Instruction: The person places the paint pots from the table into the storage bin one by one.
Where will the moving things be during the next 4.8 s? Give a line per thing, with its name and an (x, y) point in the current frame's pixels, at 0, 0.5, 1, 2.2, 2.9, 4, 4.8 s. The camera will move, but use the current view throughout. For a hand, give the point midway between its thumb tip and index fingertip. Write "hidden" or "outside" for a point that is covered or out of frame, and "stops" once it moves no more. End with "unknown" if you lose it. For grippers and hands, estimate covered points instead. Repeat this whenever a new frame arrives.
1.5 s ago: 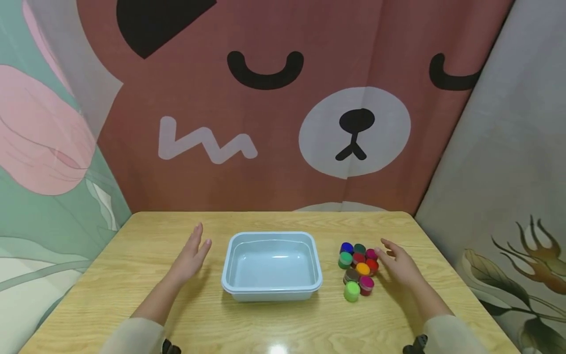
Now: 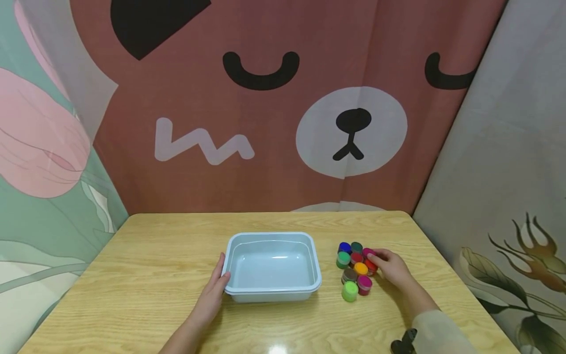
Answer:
red paint pot: (370, 267) (370, 267) (370, 267) (372, 267) (375, 263) (330, 238) (289, 237)
right hand: (372, 253) (370, 252) (372, 253) (372, 267) (374, 259) (329, 234) (287, 235)

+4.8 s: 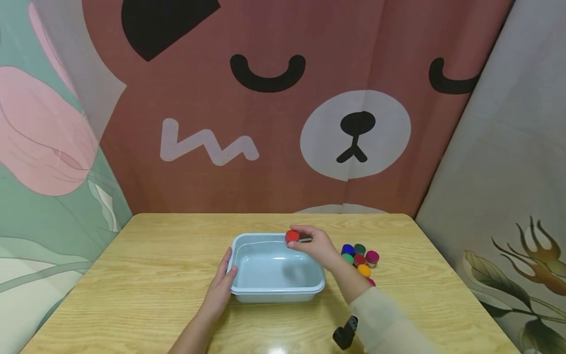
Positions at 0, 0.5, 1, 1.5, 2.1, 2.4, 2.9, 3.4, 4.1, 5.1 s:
red paint pot: (293, 238) (269, 241) (254, 248) (249, 254) (248, 259) stops
right hand: (291, 236) (267, 240) (252, 248) (247, 255) (247, 260) (247, 258) (248, 257) (260, 250) (296, 237) (351, 249)

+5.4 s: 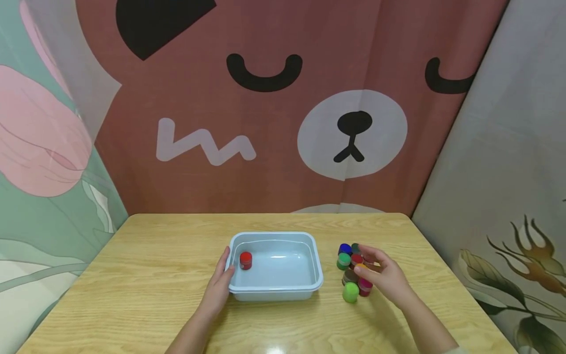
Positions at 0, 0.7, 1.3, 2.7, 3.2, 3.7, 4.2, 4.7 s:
magenta paint pot: (364, 287) (364, 287) (365, 286) (372, 278) (364, 261) (343, 248) (318, 239) (296, 236)
right hand: (360, 256) (370, 276) (368, 283) (372, 273) (365, 257) (345, 243) (318, 236) (295, 234)

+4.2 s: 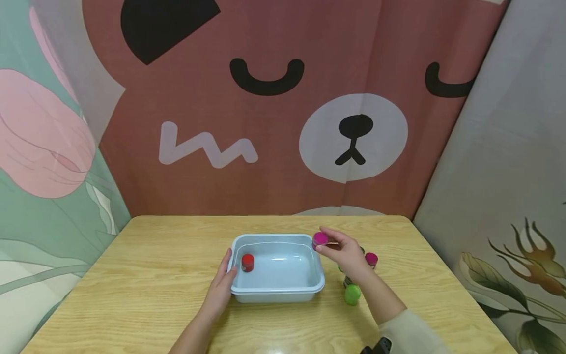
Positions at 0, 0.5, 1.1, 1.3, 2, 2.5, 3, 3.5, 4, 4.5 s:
magenta paint pot: (320, 241) (298, 238) (278, 238) (273, 239) (261, 251) (261, 256) stops
right hand: (320, 238) (297, 236) (276, 236) (271, 238) (260, 251) (260, 258) (261, 261) (260, 261) (260, 257) (264, 249)

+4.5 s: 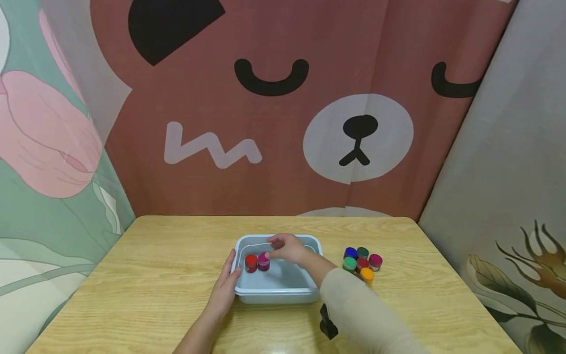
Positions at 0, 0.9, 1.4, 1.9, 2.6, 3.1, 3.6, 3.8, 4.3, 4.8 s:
lime green paint pot: (357, 295) (357, 295) (357, 295) (357, 295) (357, 295) (357, 295) (357, 298) (357, 298) (356, 294) (352, 271)
right hand: (267, 250) (298, 231) (324, 231) (348, 251) (358, 280) (357, 289) (356, 295) (355, 296) (354, 292) (350, 268)

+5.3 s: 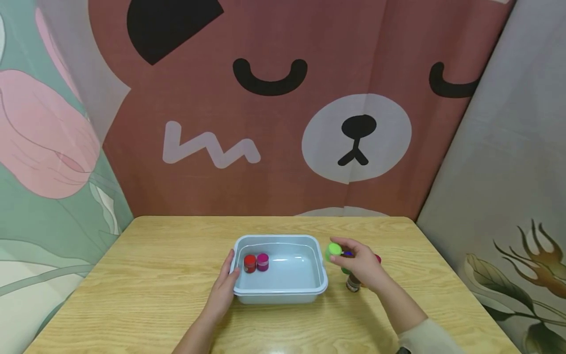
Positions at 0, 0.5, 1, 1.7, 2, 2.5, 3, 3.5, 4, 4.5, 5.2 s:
lime green paint pot: (333, 253) (308, 245) (289, 245) (277, 251) (277, 256) (275, 261) stops
right hand: (332, 248) (307, 242) (287, 242) (276, 251) (275, 256) (274, 262) (274, 259) (276, 251) (281, 243) (295, 236) (327, 233)

